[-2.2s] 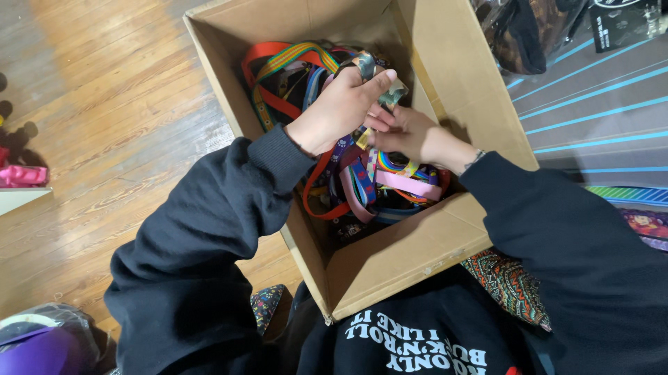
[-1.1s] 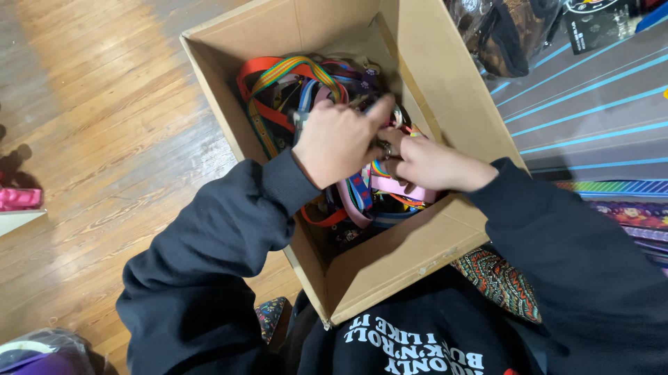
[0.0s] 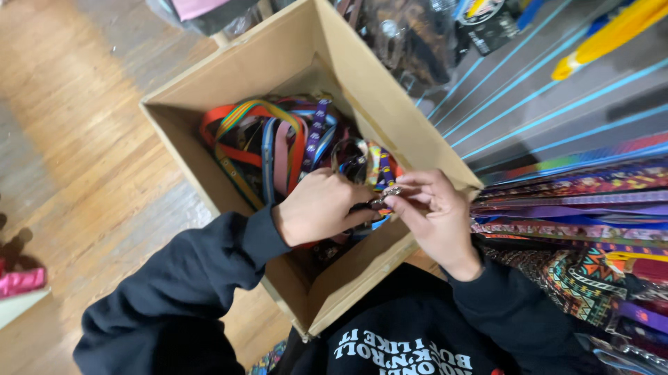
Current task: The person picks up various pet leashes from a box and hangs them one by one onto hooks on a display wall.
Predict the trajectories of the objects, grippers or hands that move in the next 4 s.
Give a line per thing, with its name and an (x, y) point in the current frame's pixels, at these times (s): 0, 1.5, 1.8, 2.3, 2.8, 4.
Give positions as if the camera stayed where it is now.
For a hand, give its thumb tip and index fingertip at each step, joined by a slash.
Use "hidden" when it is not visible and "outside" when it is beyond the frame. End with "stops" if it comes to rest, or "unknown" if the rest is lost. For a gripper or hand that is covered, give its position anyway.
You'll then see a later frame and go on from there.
camouflage leash with brown leather end: (376, 202) outside outside outside outside outside
left hand: (375, 216)/(364, 207) outside outside outside outside outside
right hand: (392, 198)/(402, 177) outside unknown

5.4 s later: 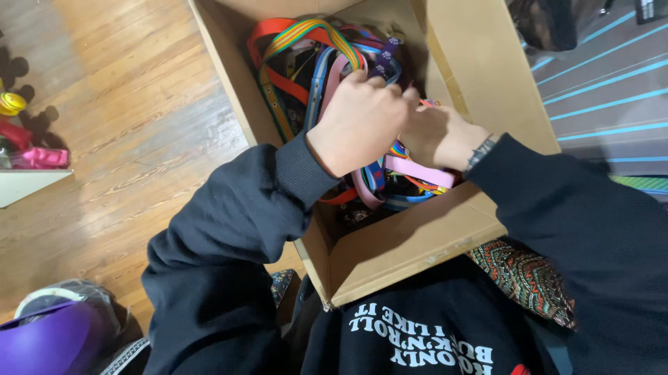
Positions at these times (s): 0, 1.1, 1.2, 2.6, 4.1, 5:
orange leash: (269, 68) (355, 49) (437, 99) (499, 61) (435, 81) (428, 64)
left hand: (396, 112)/(403, 109) (446, 118)/(431, 43) (443, 140)/(444, 58) (436, 144)/(439, 97) (425, 157)/(426, 168) (393, 160)/(420, 102)
right hand: (411, 139)/(416, 142) (415, 96)/(400, 97) (448, 74)/(460, 102) (489, 54)/(462, 78) (417, 99)/(414, 113) (404, 174)/(404, 166)

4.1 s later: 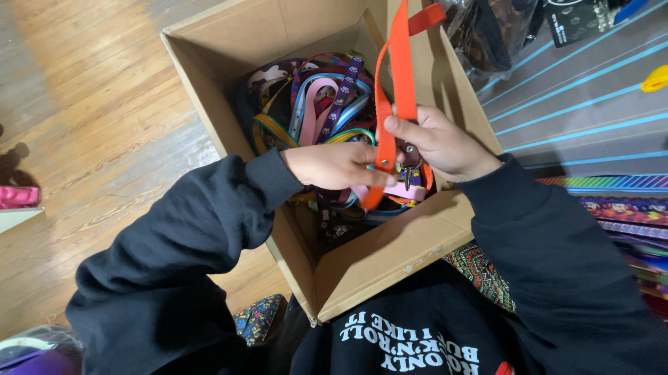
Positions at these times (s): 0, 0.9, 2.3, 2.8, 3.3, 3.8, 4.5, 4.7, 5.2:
orange leash: (399, 104) (394, 90) (516, 136) (650, 265) outside hidden hidden hidden hidden
left hand: (396, 171)/(398, 182) (369, 177)/(388, 123) (479, 220)/(466, 211) (593, 287)/(563, 265) outside outside unknown
right hand: (385, 121)/(384, 133) (379, 189)/(379, 182) (501, 222)/(533, 205) (612, 292)/(662, 307) outside unknown

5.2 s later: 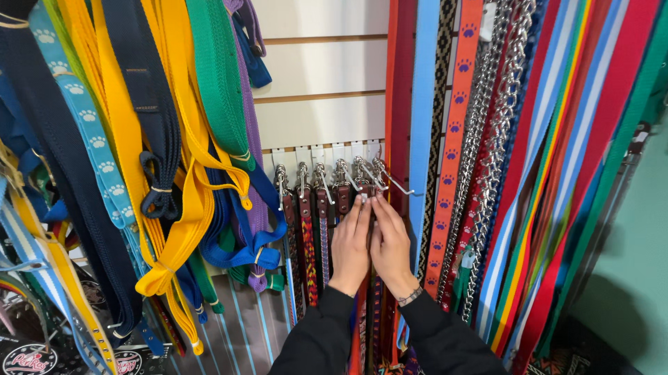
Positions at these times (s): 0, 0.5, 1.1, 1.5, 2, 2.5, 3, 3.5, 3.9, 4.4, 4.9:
orange leash: (360, 312) (371, 312) outside stops
left hand: (372, 226)/(370, 202) (360, 218)/(365, 193) (344, 260)/(352, 234) (262, 365)/(268, 322) outside outside outside outside outside outside outside
right hand: (380, 223)/(373, 198) (378, 221)/(369, 189) (353, 276)/(354, 242) (287, 361)/(269, 331) outside outside outside outside outside outside outside

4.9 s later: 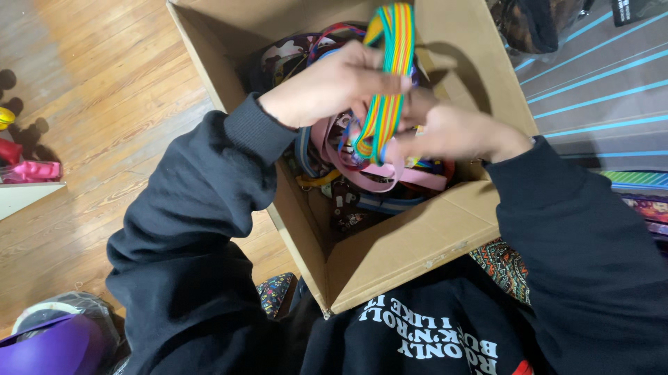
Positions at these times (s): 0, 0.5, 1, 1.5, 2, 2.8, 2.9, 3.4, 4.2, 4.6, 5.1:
green, yellow and orange striped leash: (388, 83) (413, 75) (401, 110) (375, 89) (373, 77) (443, 95) (452, 100) (458, 129) outside outside outside
left hand: (412, 88)/(402, 103) (402, 56)/(376, 88) (404, 148)/(382, 151) (409, 86)/(404, 104) (403, 71)/(402, 91) (395, 123)/(421, 101) (416, 148)/(440, 128) (448, 202)/(440, 190) outside outside outside
right hand: (386, 157)/(362, 114) (387, 132)/(379, 150) (408, 82)/(404, 86) (392, 168)/(373, 141) (405, 160)/(397, 153) (460, 176)/(456, 167) (468, 179)/(463, 168) (480, 196)/(484, 182) outside outside unknown

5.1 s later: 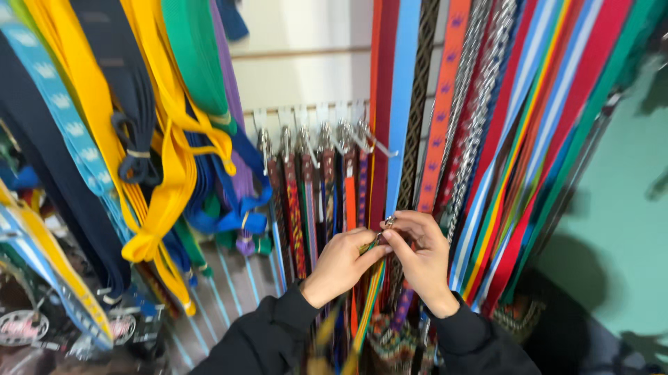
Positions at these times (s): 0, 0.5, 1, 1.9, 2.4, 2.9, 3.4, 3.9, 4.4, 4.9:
green, yellow and orange striped leash: (369, 302) (389, 260) (374, 253) (370, 244) (367, 254) (361, 237) (361, 237) hidden hidden hidden
left hand: (386, 249)/(369, 256) (391, 189)/(381, 197) (381, 182)/(375, 195) (357, 176)/(361, 151) (351, 204)/(361, 175) (257, 322)/(266, 291) outside outside outside outside
right hand: (385, 233)/(396, 214) (397, 168)/(406, 151) (382, 160)/(389, 146) (373, 179)/(365, 151) (354, 204)/(362, 173) (271, 325)/(265, 283) outside outside outside outside

